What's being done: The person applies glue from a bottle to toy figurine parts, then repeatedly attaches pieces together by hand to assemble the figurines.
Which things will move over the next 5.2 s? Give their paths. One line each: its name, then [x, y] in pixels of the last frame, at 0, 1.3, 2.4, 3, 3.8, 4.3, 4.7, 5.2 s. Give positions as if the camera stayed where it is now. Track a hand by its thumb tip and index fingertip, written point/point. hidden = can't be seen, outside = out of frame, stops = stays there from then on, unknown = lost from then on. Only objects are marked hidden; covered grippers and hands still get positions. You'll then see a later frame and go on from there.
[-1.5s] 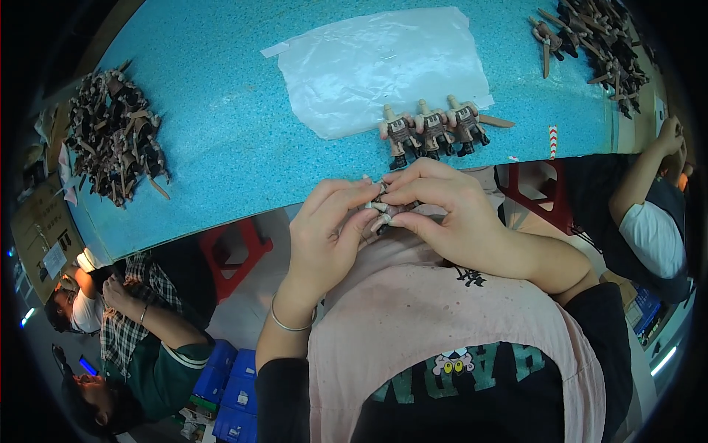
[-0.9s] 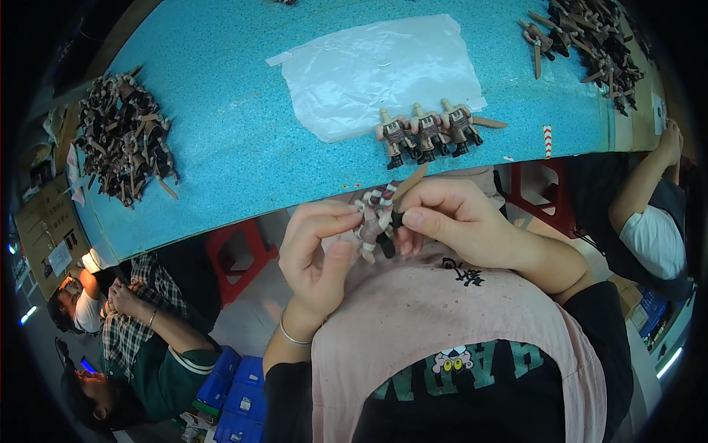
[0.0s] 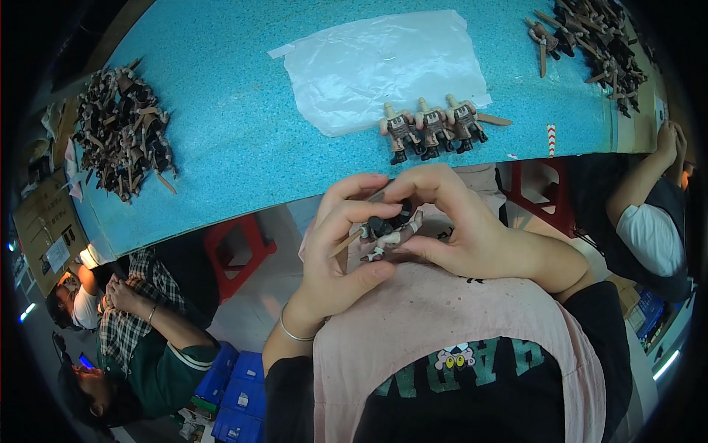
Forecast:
brown and black toy figurine: [389, 229] [324, 204] hidden hidden hidden hidden hidden hidden
brown and black toy figurine: [399, 130] [399, 130] [399, 130] [399, 130] [360, 182] [388, 189] stops
small figurine torso piece with arms: hidden hidden hidden outside [441, 79] [402, 210] stops
left hand: [400, 270]/[391, 210] [327, 240]/[323, 197] [131, 163]/[112, 164] [405, 177]/[406, 118] [362, 216]/[340, 162] [393, 226]/[381, 173] [392, 226]/[381, 179] [382, 207]/[381, 189]
right hand: [401, 246]/[396, 206] [426, 25]/[420, 9] outside [385, 1]/outside [438, 92]/[423, 85] [412, 223]/[401, 202] stops

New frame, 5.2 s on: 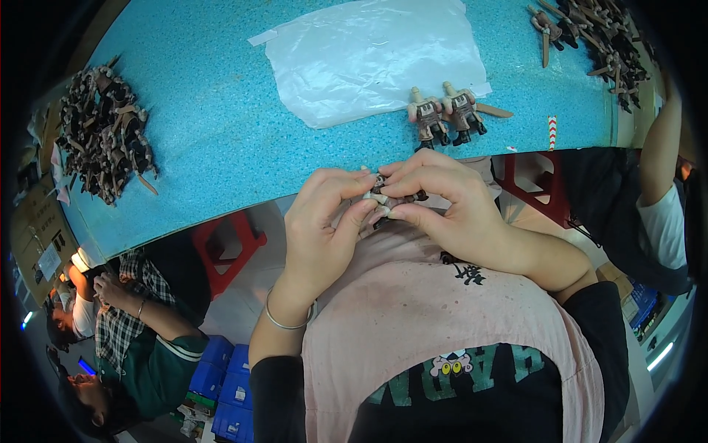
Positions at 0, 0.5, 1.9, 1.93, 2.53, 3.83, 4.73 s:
brown and black toy figurine: [381, 185] [364, 187] [380, 219] [380, 217] [342, 206] hidden hidden
brown and black toy figurine: [427, 116] [427, 116] [427, 116] [427, 116] [427, 116] [427, 116] [415, 124]
small figurine torso piece with arms: [388, 204] [364, 211] [386, 230] [386, 229] [356, 212] hidden hidden
small figurine torso piece with arms: hidden hidden hidden hidden hidden [495, 45] [417, 24]
left hand: [371, 201]/[369, 183] [343, 217]/[333, 192] [395, 259]/[387, 211] [396, 259]/[387, 211] [362, 238]/[350, 200] [111, 138]/[94, 140] [404, 160]/[402, 101]
right hand: [400, 213]/[391, 196] [403, 202]/[392, 189] [392, 241]/[370, 196] [393, 240]/[370, 197] [426, 10]/outside [484, 48]/[475, 35] [414, 36]/[412, 26]

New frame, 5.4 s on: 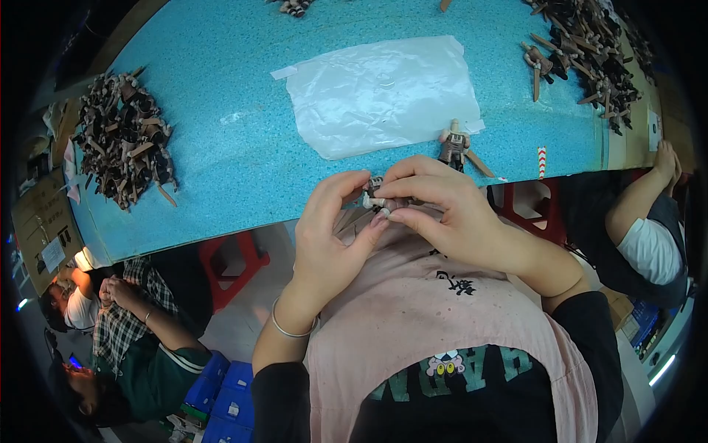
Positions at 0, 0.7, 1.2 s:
small figurine torso piece with arms: [388, 205] [389, 206] [353, 205]
left hand: [382, 219]/[367, 175] [370, 207]/[369, 186] [338, 210]/[332, 190]
right hand: [398, 214]/[386, 195] [396, 220]/[391, 202] [406, 207]/[403, 173]

